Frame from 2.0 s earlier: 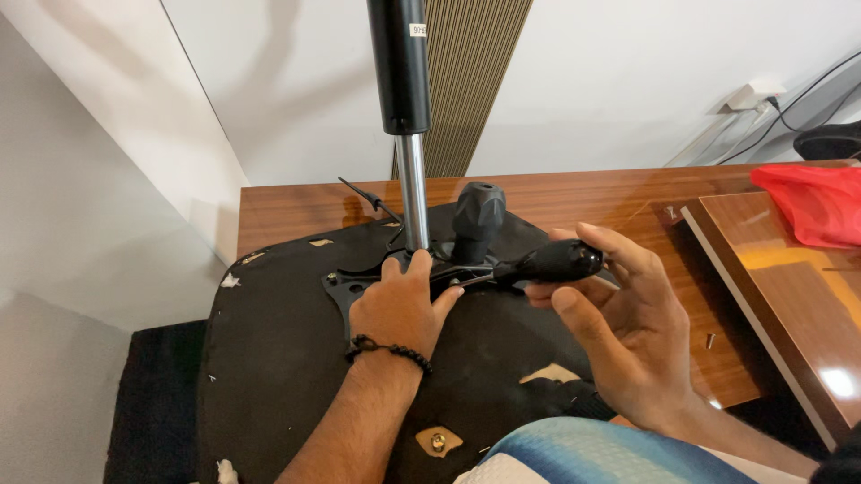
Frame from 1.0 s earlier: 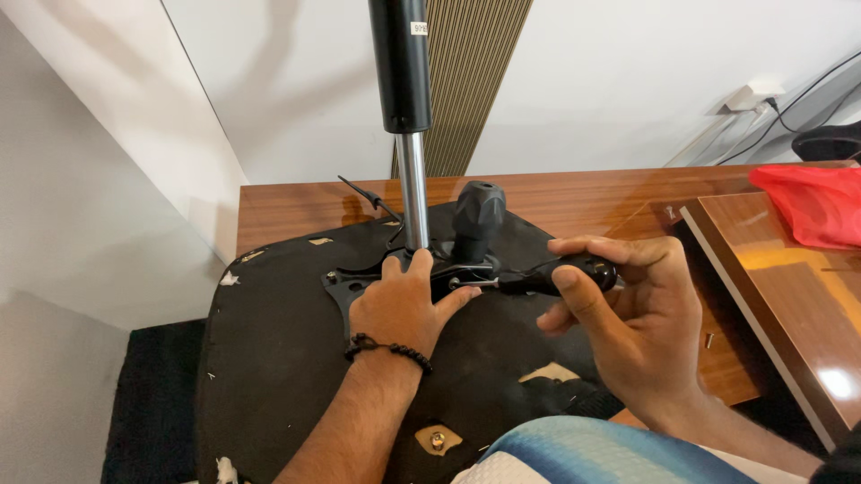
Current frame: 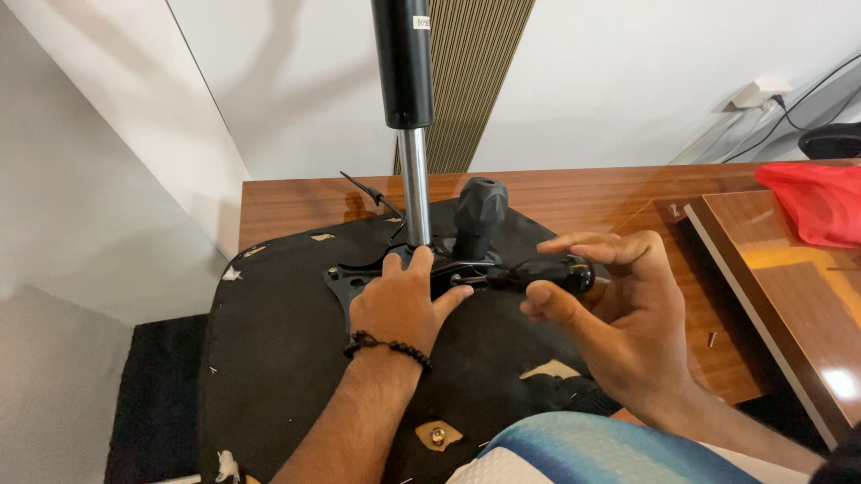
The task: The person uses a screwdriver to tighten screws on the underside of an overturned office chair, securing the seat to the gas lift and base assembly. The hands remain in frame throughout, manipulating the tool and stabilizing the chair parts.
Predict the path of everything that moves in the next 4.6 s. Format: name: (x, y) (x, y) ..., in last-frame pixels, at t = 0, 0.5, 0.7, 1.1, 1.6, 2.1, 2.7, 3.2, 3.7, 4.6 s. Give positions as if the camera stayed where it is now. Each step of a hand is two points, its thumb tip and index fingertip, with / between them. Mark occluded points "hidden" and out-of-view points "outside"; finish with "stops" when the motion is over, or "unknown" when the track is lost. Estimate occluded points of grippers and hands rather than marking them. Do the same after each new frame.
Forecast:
right hand: (547, 293)/(582, 255) (555, 299)/(565, 235) (546, 288)/(584, 245) (574, 291)/(559, 246) (581, 266)/(606, 241) (557, 285)/(580, 243) (564, 271)/(608, 239) (558, 276)/(597, 238) (566, 284)/(580, 224) (556, 273)/(588, 217)

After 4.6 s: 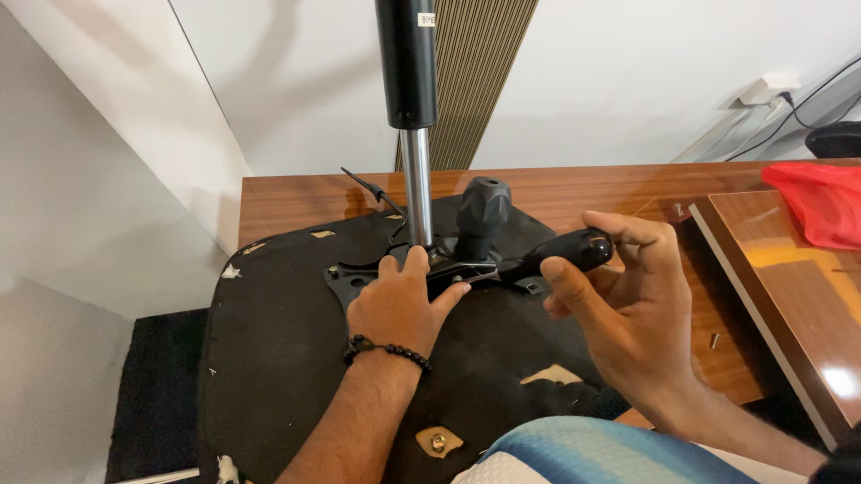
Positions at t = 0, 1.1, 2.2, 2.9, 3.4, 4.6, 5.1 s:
black-handled screwdriver: (546, 257) (544, 265) (540, 273) (538, 277) (545, 272) stops
right hand: (558, 272)/(592, 215) (570, 287)/(584, 230) (566, 295)/(577, 238) (566, 297)/(573, 242) (565, 279)/(597, 239) (551, 284)/(591, 247) (576, 286)/(560, 251)

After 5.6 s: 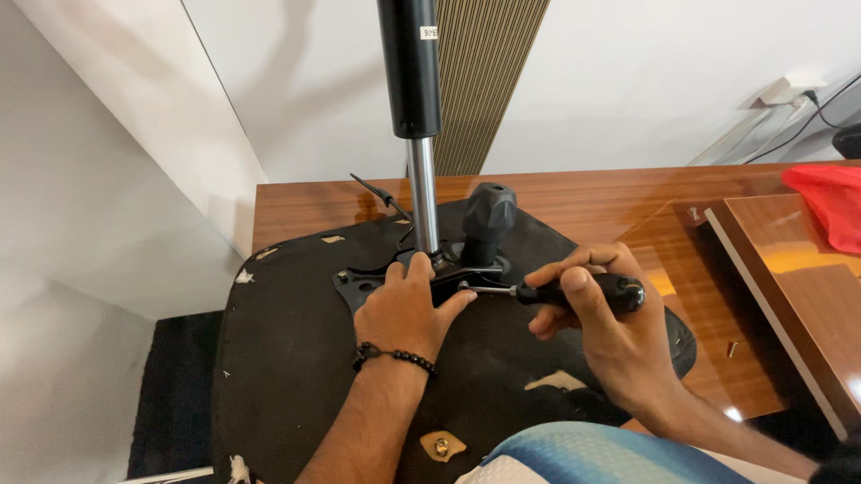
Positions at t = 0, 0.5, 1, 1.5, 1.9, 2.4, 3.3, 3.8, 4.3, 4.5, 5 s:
black-handled screwdriver: (560, 292) (554, 285) (553, 271) (556, 272) (555, 268) (547, 269) (551, 262) (572, 238) (573, 209) (574, 215) (592, 251)
left hand: (472, 296)/(423, 280) (474, 297)/(425, 279) (477, 296)/(426, 281) (473, 297)/(427, 279) (474, 298)/(426, 284) (447, 299)/(414, 273) (440, 298)/(414, 274) (449, 297)/(404, 287) (449, 287)/(401, 275) (466, 301)/(421, 281) (524, 298)/(512, 288)
right hand: (577, 270)/(569, 270) (545, 293)/(579, 255) (567, 290)/(584, 236) (579, 293)/(589, 237) (566, 278)/(597, 229) (557, 293)/(576, 238) (556, 280)/(576, 230) (588, 246)/(605, 191) (598, 214)/(606, 151) (607, 209)/(599, 156) (629, 278)/(614, 229)

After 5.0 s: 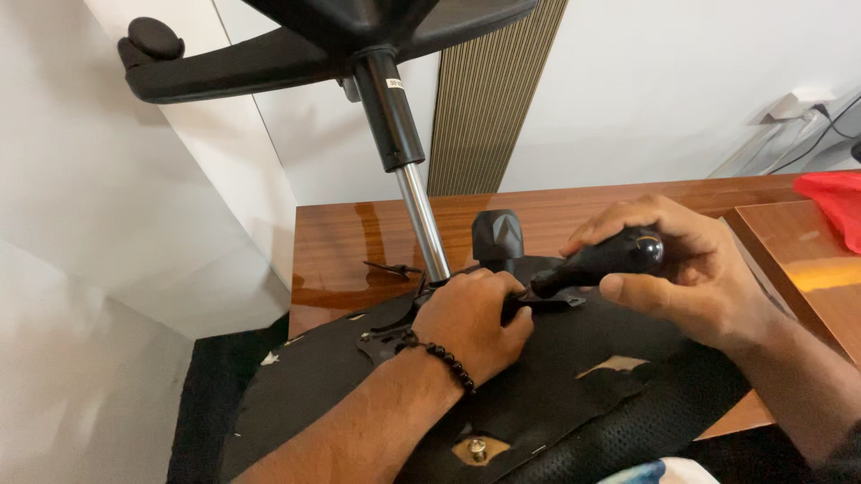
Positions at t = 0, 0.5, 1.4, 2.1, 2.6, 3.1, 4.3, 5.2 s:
black-handled screwdriver: (581, 268) (574, 273) (570, 264) (559, 244) (583, 263) (586, 263) (587, 250) (586, 265)
left hand: (526, 314)/(516, 305) (521, 300)/(518, 300) (506, 300)/(502, 305) (512, 289)/(491, 299) (533, 302)/(510, 314) (539, 303)/(515, 316) (541, 300)/(507, 314) (536, 306)/(523, 302)
right hand: (617, 292)/(600, 247) (602, 308)/(581, 253) (585, 295)/(579, 231) (615, 235)/(610, 167) (600, 253)/(631, 214) (613, 251)/(627, 208) (612, 256)/(618, 208) (585, 285)/(601, 246)

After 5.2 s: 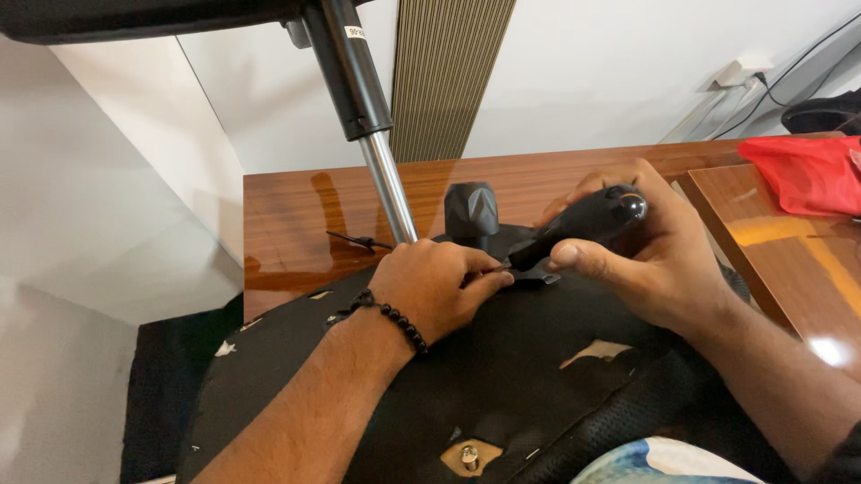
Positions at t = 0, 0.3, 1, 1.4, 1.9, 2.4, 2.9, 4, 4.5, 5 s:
black-handled screwdriver: (565, 233) (569, 225) (564, 213) (548, 219) (569, 223) (545, 218) (553, 224) (559, 229) (575, 222) (578, 221)
left hand: (511, 279)/(497, 275) (508, 280)/(494, 278) (506, 272)/(490, 279) (510, 277)/(476, 282) (516, 283)/(482, 292) (502, 276)/(477, 295) (497, 282)/(477, 293) (520, 272)/(498, 289) (520, 271)/(502, 286) (522, 275)/(503, 284)
right hand: (564, 254)/(581, 212) (599, 246)/(617, 125) (610, 223)/(597, 131) (574, 228)/(579, 156) (585, 234)/(592, 164) (557, 225)/(559, 167) (575, 221)/(594, 175) (608, 215)/(590, 182) (638, 197)/(564, 188) (644, 209)/(602, 193)

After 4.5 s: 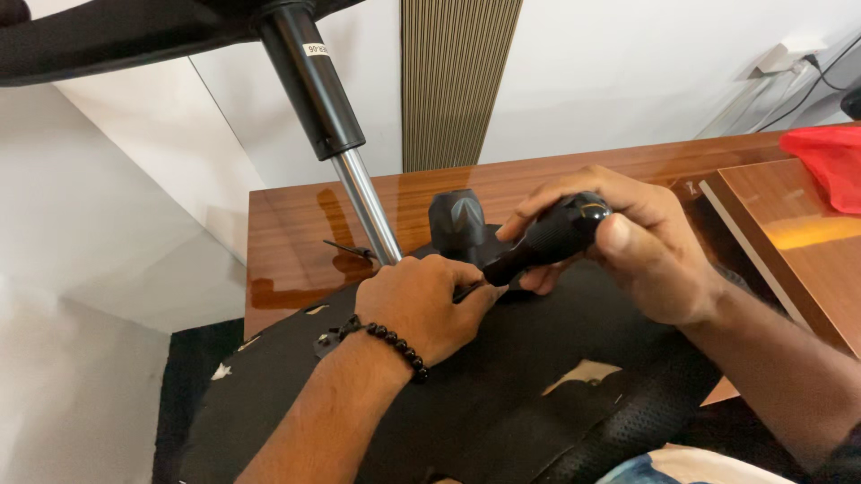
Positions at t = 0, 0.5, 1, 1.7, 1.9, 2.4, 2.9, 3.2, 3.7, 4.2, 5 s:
black-handled screwdriver: (541, 243) (544, 243) (548, 230) (536, 239) (534, 238) (542, 238) (532, 231) (542, 247) (531, 241) (525, 229) (529, 235)
left hand: (499, 290)/(484, 304) (501, 293)/(486, 302) (502, 291)/(486, 301) (495, 293)/(480, 300) (495, 295)/(482, 301) (495, 293)/(481, 291) (490, 292)/(482, 292) (485, 294)/(479, 289) (487, 292)/(479, 285) (484, 290)/(478, 296) (491, 290)/(478, 298)
right hand: (604, 217)/(533, 205) (610, 231)/(572, 211) (593, 208)/(582, 192) (568, 240)/(568, 205) (558, 257)/(540, 192) (544, 277)/(525, 212) (523, 293)/(500, 245) (507, 297)/(499, 256) (503, 300)/(486, 257) stops

